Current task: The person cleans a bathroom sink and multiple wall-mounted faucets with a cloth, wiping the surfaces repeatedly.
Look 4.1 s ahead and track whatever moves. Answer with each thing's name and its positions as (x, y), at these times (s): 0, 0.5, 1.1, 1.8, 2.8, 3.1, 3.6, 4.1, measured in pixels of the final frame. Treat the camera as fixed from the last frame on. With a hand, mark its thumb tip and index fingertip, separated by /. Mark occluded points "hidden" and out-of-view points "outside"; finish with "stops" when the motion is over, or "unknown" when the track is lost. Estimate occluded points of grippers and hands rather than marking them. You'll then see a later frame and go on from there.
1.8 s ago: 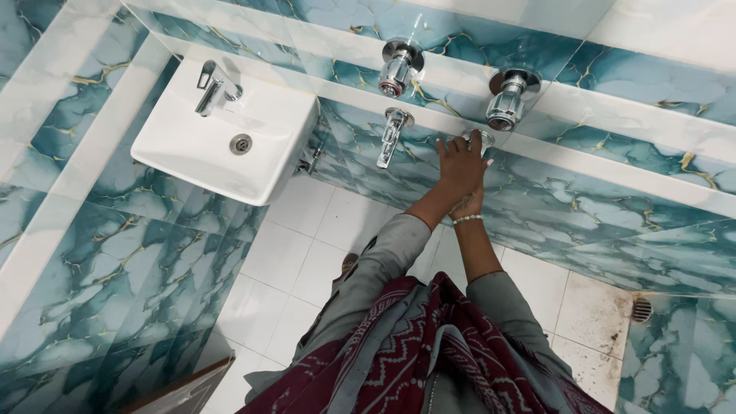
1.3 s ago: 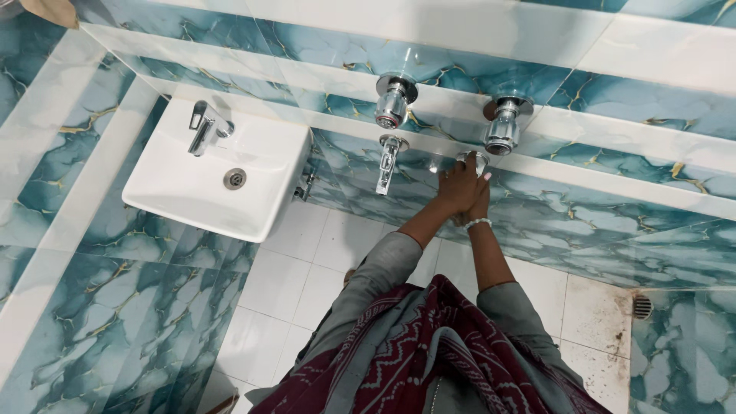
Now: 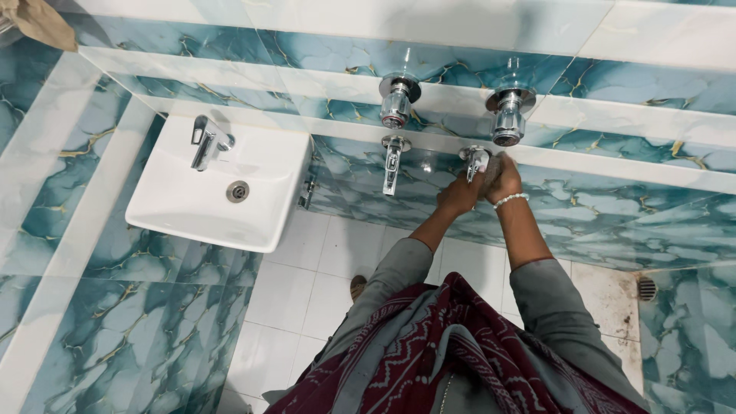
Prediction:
grey-brown cleaning cloth: (491, 174) (477, 156) (478, 187) (448, 182) (459, 149) (457, 164) (482, 158) (479, 180)
left hand: (481, 172)/(468, 177) (473, 192)/(460, 180) (478, 168)/(452, 170) (449, 180)/(447, 180) (465, 159)/(459, 159) (462, 167)/(459, 177) (465, 145)/(470, 147) (469, 193)/(469, 180)
right hand: (501, 151)/(488, 149) (475, 165)/(486, 147) (495, 166)/(470, 163) (457, 198)/(473, 181) (453, 189)/(471, 184) (455, 194)/(467, 192) (444, 193)/(465, 179) (499, 186)/(492, 177)

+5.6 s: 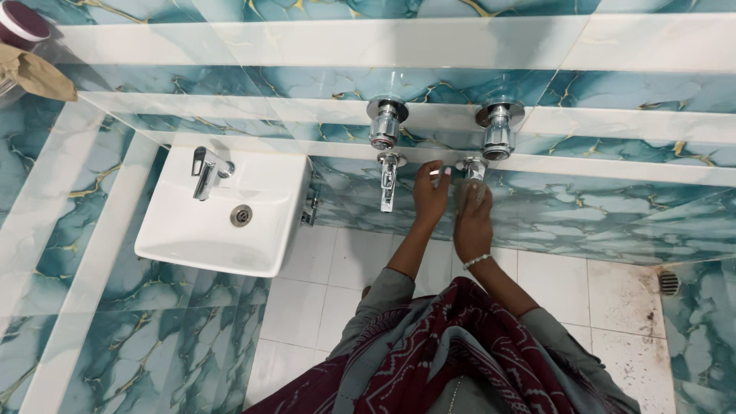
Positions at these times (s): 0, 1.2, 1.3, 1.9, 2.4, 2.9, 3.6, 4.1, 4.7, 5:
grey-brown cleaning cloth: (471, 193) (495, 170) (494, 172) (480, 220) (512, 203) (481, 206) hidden hidden (478, 213) (481, 204)
left hand: (451, 170)/(441, 162) (486, 180)/(463, 161) (485, 179)/(463, 160) (482, 184)/(462, 163) (477, 186)/(460, 166) (475, 181)/(461, 162) (475, 179)/(448, 162) (473, 183)/(453, 165) (474, 180)/(462, 168) (474, 182)/(461, 169)
right hand: (457, 212)/(477, 185) (488, 174)/(497, 155) (488, 176)/(497, 157) (480, 198)/(482, 182) (540, 194)/(533, 180) (480, 192)/(479, 178) (459, 195)/(482, 176) (474, 190)/(484, 178) (473, 210)/(483, 196) (474, 203)/(485, 189)

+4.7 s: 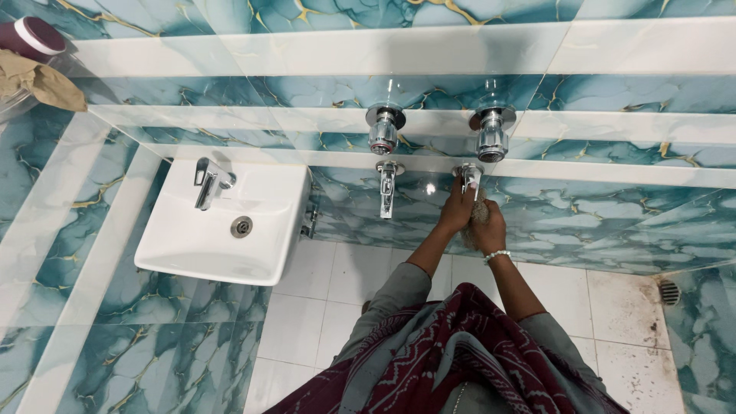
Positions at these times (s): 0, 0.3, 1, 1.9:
right hand: (473, 213)/(483, 199) (474, 206)/(484, 193) (476, 199)/(488, 186) (481, 199)/(485, 185)

